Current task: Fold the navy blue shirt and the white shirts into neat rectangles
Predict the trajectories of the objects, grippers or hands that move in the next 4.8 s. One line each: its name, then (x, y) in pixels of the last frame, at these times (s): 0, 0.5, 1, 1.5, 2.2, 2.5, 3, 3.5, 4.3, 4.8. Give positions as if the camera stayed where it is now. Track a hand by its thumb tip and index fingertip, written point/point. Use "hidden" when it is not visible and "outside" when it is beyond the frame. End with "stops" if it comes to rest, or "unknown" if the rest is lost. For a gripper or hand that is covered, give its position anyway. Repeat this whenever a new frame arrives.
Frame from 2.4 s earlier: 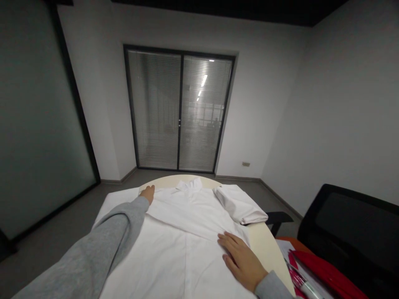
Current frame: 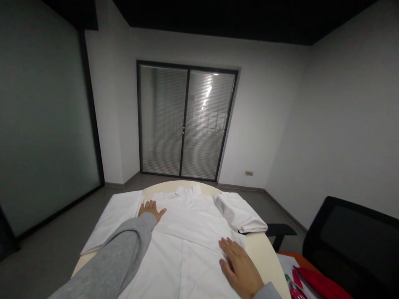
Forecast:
white collared shirt: (182, 244) (182, 244) (182, 244) (183, 240) (176, 235) (178, 236) (183, 246) (182, 247) (184, 250) (184, 251)
left hand: (165, 208)/(154, 201) (185, 222)/(184, 212) (184, 221)/(183, 212) (184, 219)/(184, 212) (183, 218)/(184, 213) (189, 199)/(190, 203) (196, 216)/(192, 204) (181, 199)/(181, 203) (163, 225)/(162, 242) (169, 230)/(167, 232)
right hand: (222, 260)/(219, 241) (255, 234)/(254, 223) (262, 223)/(263, 215) (262, 210)/(259, 205) (238, 175)/(249, 165) (229, 183)/(226, 169) (189, 243)/(187, 241) (196, 240)/(188, 235) (224, 228)/(219, 225) (233, 226)/(230, 226)

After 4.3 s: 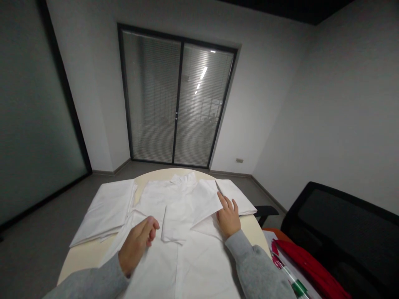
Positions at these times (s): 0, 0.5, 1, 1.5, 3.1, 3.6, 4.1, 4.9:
white collared shirt: (181, 234) (181, 235) (181, 234) (185, 221) (183, 222) (178, 225) (177, 225) (182, 222)
left hand: (160, 216)/(160, 231) (166, 218)/(164, 220) (157, 199)/(152, 199) unknown
right hand: (220, 213)/(215, 211) (228, 211)/(225, 211) (229, 215)/(224, 216) (232, 213)/(227, 213) (217, 182)/(217, 177) (212, 176)/(213, 175) (208, 176)/(209, 175) (212, 172)/(214, 172)

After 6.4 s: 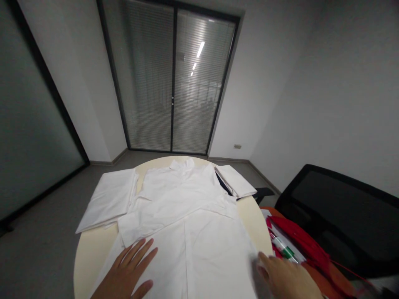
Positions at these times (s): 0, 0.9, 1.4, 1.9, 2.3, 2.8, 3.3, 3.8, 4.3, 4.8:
white collared shirt: (185, 221) (184, 221) (186, 212) (193, 207) (190, 208) (186, 215) (187, 216) (187, 212) (189, 211) (188, 214)
left hand: (150, 278)/(160, 251) (164, 187)/(166, 189) unknown
right hand: (263, 265)/(259, 266) (236, 208)/(236, 209) (236, 210)/(236, 213) (237, 211)/(236, 213) (240, 211)/(240, 208) (224, 191)/(220, 187) (232, 186)/(229, 184) (223, 169)/(226, 170) (220, 169)/(223, 168) (218, 189)/(215, 181)

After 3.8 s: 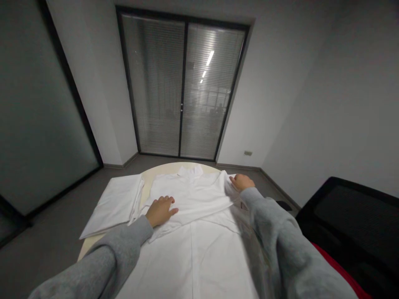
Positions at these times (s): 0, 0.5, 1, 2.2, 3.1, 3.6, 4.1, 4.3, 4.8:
left hand: (176, 209)/(174, 205) (172, 206)/(171, 205) (175, 211)/(176, 200) (165, 193)/(166, 186) (161, 185)/(156, 181) unknown
right hand: (231, 179)/(235, 180) (228, 179)/(231, 178) (225, 201)/(222, 191) (215, 234)/(211, 218) (230, 239)/(226, 233) (232, 239)/(229, 235) (232, 238)/(230, 235) (232, 240)/(229, 235) (229, 242)/(223, 229)

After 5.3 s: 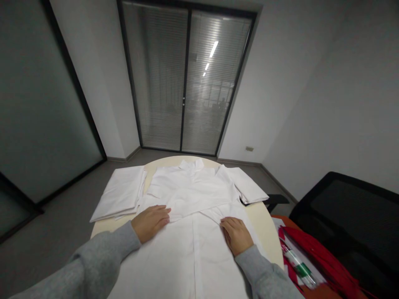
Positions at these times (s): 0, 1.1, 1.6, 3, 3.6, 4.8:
left hand: (167, 216)/(172, 214) (168, 194)/(169, 192) (183, 210)/(185, 196) (173, 180)/(166, 173) (169, 172)/(161, 169) (176, 203)/(177, 192)
right hand: (225, 227)/(219, 226) (204, 222)/(202, 221) (204, 224)/(202, 207) (213, 218)/(216, 205) (213, 217)/(216, 205) (239, 201)/(240, 199)

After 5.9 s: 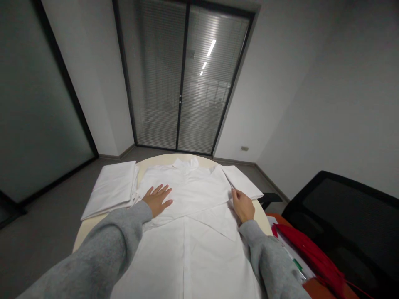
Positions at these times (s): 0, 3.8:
left hand: (172, 201)/(173, 191) (196, 190)/(187, 191)
right hand: (235, 193)/(234, 192) (199, 285)/(203, 277)

